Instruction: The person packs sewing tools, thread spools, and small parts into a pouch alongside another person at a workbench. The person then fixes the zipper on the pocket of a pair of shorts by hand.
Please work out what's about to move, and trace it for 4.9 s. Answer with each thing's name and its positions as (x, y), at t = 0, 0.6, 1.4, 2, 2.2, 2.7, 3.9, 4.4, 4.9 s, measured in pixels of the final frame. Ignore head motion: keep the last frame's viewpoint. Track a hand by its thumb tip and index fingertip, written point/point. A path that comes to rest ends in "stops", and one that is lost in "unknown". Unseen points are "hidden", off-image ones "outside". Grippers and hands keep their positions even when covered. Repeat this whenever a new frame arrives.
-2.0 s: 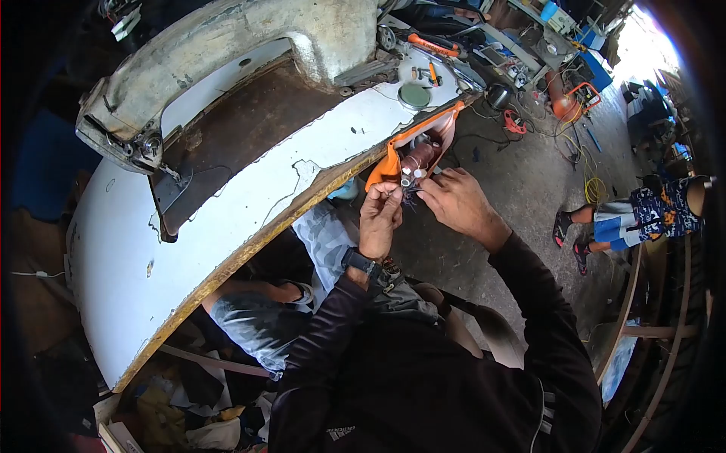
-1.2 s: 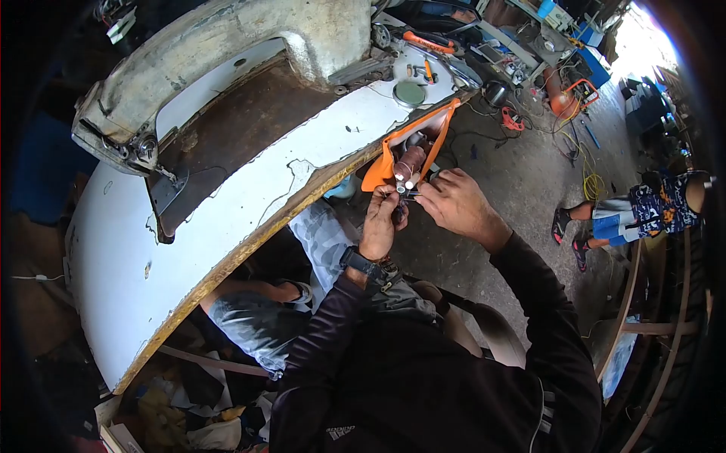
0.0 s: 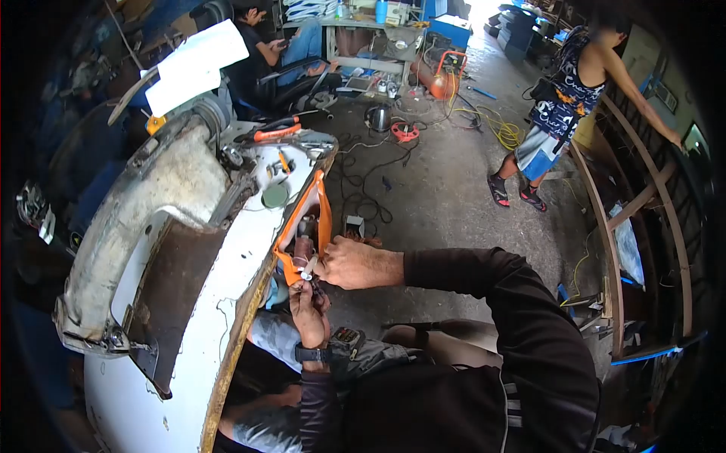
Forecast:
blue thread snips: hidden hidden hidden (323, 283) (331, 281) (337, 271) hidden (331, 278) hidden
maroon thread spool: (303, 254) (303, 252) (306, 250) (316, 244) (318, 251) (315, 252) (312, 254) (311, 257) (313, 263)
left hand: (304, 284)/(303, 283) (306, 283)/(307, 283) (316, 280)/(313, 281) (299, 266)/(307, 257) (311, 265)/(313, 256) (314, 283)/(308, 280) (303, 285)/(308, 284) (303, 292)/(310, 283) (307, 290)/(313, 281)
right hand: (334, 274)/(322, 260) (332, 276)/(326, 264) (330, 272)/(327, 261) (337, 286)/(336, 278) (340, 286)/(340, 281) (339, 277)/(347, 269) (334, 276)/(324, 267) (339, 283)/(336, 268) (333, 282)/(329, 273)

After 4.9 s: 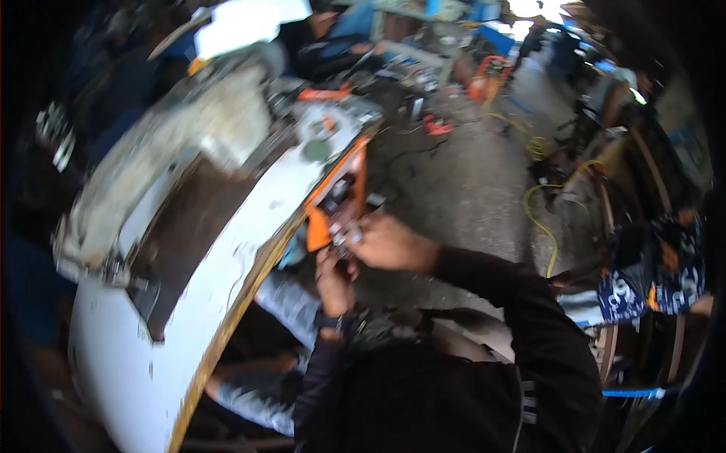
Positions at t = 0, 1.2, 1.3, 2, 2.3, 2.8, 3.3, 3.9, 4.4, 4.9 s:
right hand: (359, 248)/(356, 238) (364, 253)/(358, 239) (362, 254)/(357, 240) (363, 257)/(356, 238) (362, 259)/(355, 244) (360, 255)/(358, 242) (368, 252)/(371, 242) (365, 249)/(371, 242) (359, 254)/(364, 247) (358, 256)/(356, 248)

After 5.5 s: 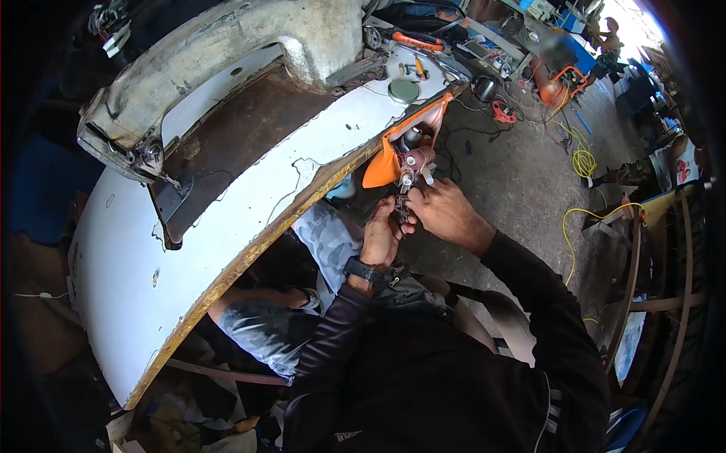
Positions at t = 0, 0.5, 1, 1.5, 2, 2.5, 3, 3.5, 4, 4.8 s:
blue thread snips: hidden hidden hidden (417, 209) (416, 217) hidden hidden hidden hidden (407, 196)
right hand: (418, 207)/(421, 198) (417, 203)/(423, 194) (417, 210)/(419, 196) (423, 220)/(431, 217) (421, 228)/(428, 223) (422, 230)/(431, 225) (423, 234)/(429, 229) (423, 233)/(423, 225) (425, 231)/(419, 217) (411, 202)/(421, 198)

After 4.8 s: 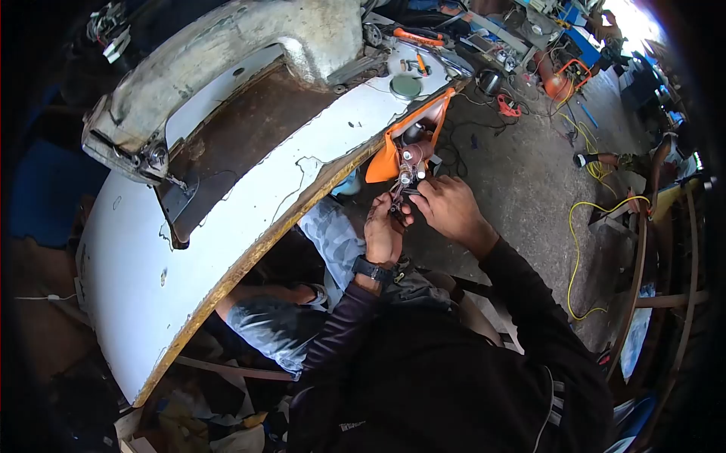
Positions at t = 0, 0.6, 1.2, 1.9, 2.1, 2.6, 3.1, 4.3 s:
blue thread snips: (411, 193) hidden hidden (423, 212) (409, 220) (417, 212) (431, 200) hidden
tangle of dark thread: (398, 204) (398, 205) (400, 213) (395, 219) (394, 216) (397, 221) (400, 214) hidden
maroon thread spool: (413, 155) (413, 155) (418, 152) (431, 143) stops
left hand: (384, 198)/(395, 195) (387, 198)/(397, 196) (391, 206)/(400, 206) (367, 204)/(395, 190) (372, 202)/(399, 188) (369, 205)/(399, 193) (397, 220)/(401, 205) (338, 224)/(353, 240)
right hand: (415, 198)/(425, 194) (414, 199)/(418, 193) (410, 204)/(420, 198) (410, 220)/(418, 211) (399, 225)/(406, 212) (403, 220)/(408, 215) (415, 203)/(411, 211) (472, 219)/(468, 223)

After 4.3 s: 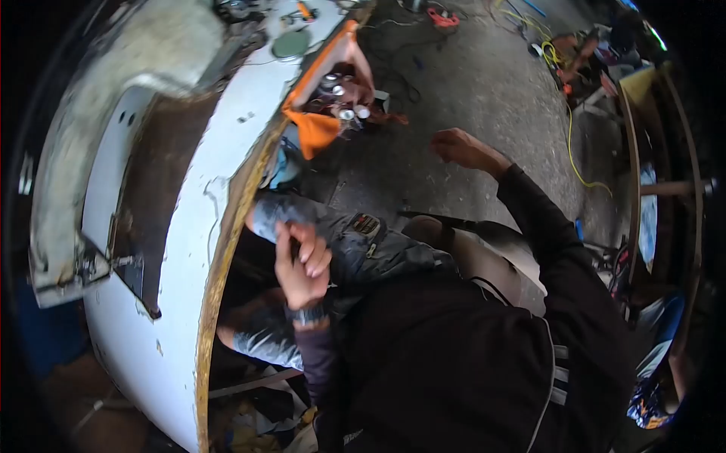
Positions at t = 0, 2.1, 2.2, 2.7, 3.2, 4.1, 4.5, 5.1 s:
blue thread snips: hidden (377, 206) (384, 183) (366, 34) (334, 54) (159, 138) stops
round green tin: (290, 44) (290, 44) (290, 44) (290, 44) (290, 44) (289, 45) (257, 64) (257, 64)
left hand: (277, 230)/(298, 241) (223, 192)/(221, 210) (219, 190)/(220, 210) (216, 160)/(218, 175) (216, 164)/(215, 178) (166, 234)/(188, 244) stops
right hand: (433, 154)/(431, 158) (376, 198)/(379, 200) (386, 176)/(388, 176) (385, 40)/(383, 33) (358, 58)/(348, 48) (297, 57)/(300, 15) (314, 15)/(310, 14) (295, 26)/(292, 25)

